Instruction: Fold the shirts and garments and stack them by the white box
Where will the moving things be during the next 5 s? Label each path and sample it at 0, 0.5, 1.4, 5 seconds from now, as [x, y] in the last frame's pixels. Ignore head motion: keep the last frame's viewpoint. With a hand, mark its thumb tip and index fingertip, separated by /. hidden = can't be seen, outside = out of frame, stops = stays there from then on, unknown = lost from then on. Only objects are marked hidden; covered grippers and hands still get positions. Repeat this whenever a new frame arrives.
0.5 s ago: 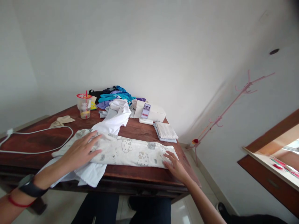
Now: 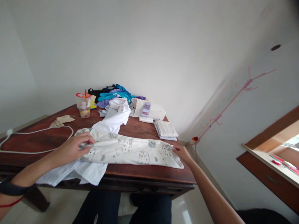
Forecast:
cream garment with grey cartoon cat print: [128, 151] [130, 166] [132, 156] [128, 156]
left hand: [93, 145]/[94, 147] [98, 162]/[98, 159] [100, 116]/[99, 115] [144, 98]/[143, 97]
right hand: [172, 148]/[172, 151] [175, 166]/[175, 166] [189, 130]/[189, 131] [151, 153]/[151, 146]

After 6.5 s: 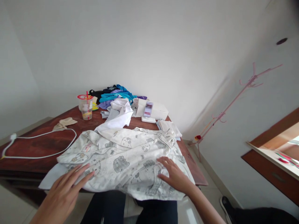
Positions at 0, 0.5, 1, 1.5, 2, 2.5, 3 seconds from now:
cream garment with grey cartoon cat print: [130, 162] [133, 158] [137, 153] [138, 153] [140, 149] [134, 152] [135, 149]
left hand: [77, 188]/[97, 174] [115, 179]/[126, 174] [122, 158]/[123, 158] [126, 152]/[123, 157] [131, 139]/[127, 147] [124, 148]/[116, 157] [123, 129]/[121, 124]
right hand: [161, 174]/[158, 158] [157, 194]/[155, 165] [143, 195]/[150, 170] [168, 178]/[165, 179] [142, 185]/[147, 168] [170, 178]/[163, 169] [172, 147]/[169, 139]

